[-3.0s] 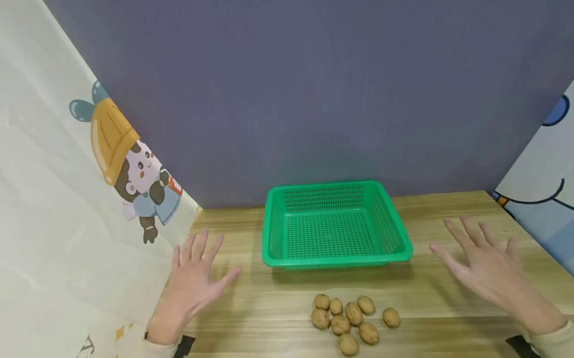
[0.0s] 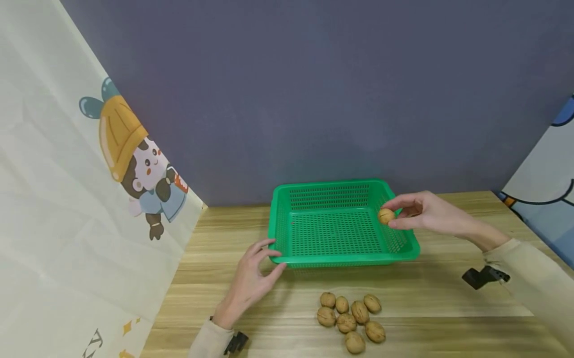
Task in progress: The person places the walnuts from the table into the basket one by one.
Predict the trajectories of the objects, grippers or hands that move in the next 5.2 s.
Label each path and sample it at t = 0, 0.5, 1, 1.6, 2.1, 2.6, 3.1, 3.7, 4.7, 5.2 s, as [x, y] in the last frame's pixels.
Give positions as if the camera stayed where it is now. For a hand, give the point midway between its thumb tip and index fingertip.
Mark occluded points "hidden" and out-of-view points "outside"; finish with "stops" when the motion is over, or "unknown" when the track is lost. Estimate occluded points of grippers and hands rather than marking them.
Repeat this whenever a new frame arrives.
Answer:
brown walnut: [386, 216] [360, 189] [347, 187] [345, 209] [343, 213] stops
right hand: [393, 218] [362, 190] [350, 189] [347, 209] [345, 211] [344, 200] [347, 202] [350, 264] [368, 301] [370, 309]

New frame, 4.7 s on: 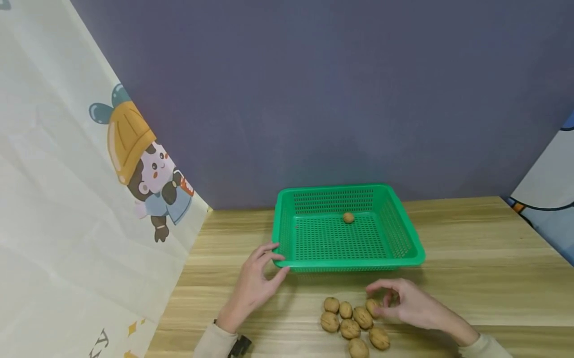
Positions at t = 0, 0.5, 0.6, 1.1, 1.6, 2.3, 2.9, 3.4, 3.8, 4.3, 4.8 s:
brown walnut: [374, 307] [374, 308] [374, 308] [374, 303] [372, 281] [353, 217] [336, 197] [331, 202] [328, 214] [330, 221] [331, 222]
right hand: [373, 305] [375, 313] [375, 313] [376, 308] [376, 285] [358, 221] [336, 198] [331, 201] [330, 214] [331, 220] [327, 213]

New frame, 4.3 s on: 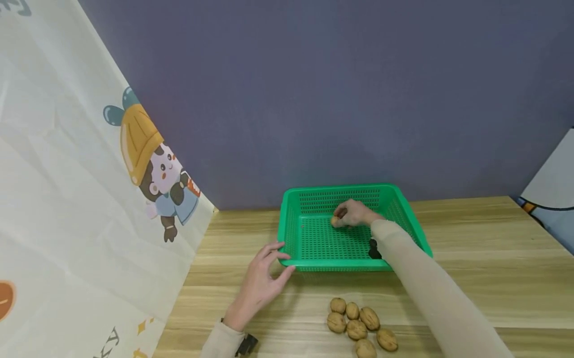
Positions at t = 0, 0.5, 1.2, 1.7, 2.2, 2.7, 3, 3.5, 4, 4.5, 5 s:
brown walnut: [370, 318] [370, 318] [370, 318] [370, 318] [370, 318] [370, 318] [371, 317] [371, 317] [371, 313] [373, 298] [368, 269]
right hand: [337, 220] [333, 213] [325, 219] [337, 269] [361, 303] [370, 311] [373, 314] [375, 316] [376, 314] [378, 299] [371, 267]

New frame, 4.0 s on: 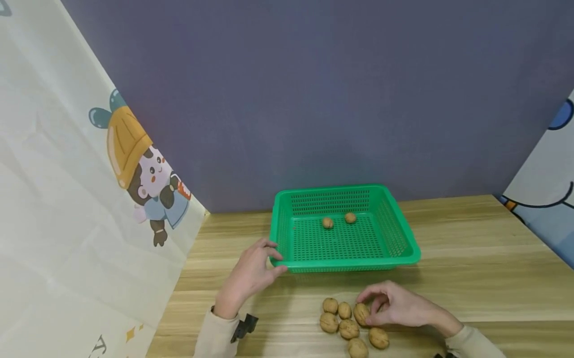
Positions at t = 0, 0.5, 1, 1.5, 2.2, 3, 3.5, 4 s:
brown walnut: [362, 313] [364, 298] [359, 269] [347, 223] [336, 201] [336, 217] stops
right hand: [367, 314] [369, 299] [361, 268] [349, 224] [337, 198] [338, 217] [339, 217] [333, 207]

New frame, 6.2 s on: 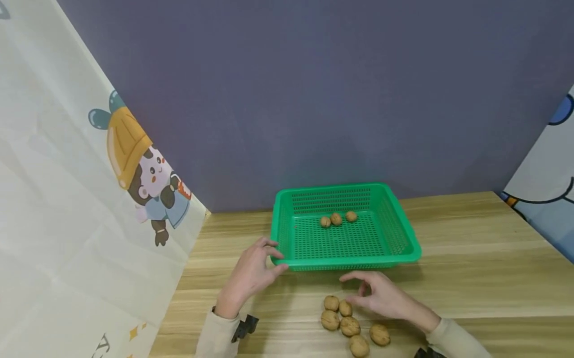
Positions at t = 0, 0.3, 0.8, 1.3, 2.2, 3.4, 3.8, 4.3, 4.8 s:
brown walnut: [345, 308] [345, 308] [345, 308] [345, 308] [345, 306] [340, 215] [333, 197] [334, 194] [337, 214]
right hand: [346, 293] [347, 294] [345, 304] [346, 310] [347, 309] [343, 219] [337, 198] [337, 195] [342, 214]

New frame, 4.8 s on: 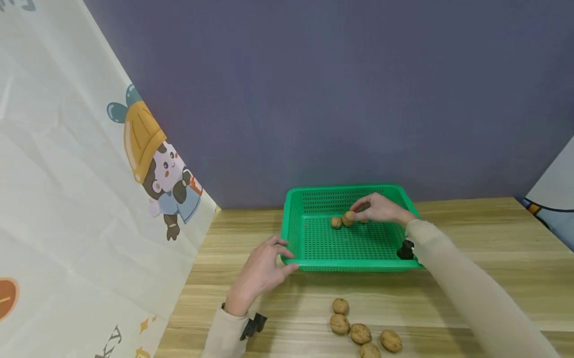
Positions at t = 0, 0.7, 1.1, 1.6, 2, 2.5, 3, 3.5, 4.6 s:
brown walnut: [350, 216] [353, 222] [352, 226] [359, 233] stops
right hand: [353, 215] [355, 223] [354, 226] [357, 213] [354, 209] [346, 254] [339, 299] [342, 309] [340, 309]

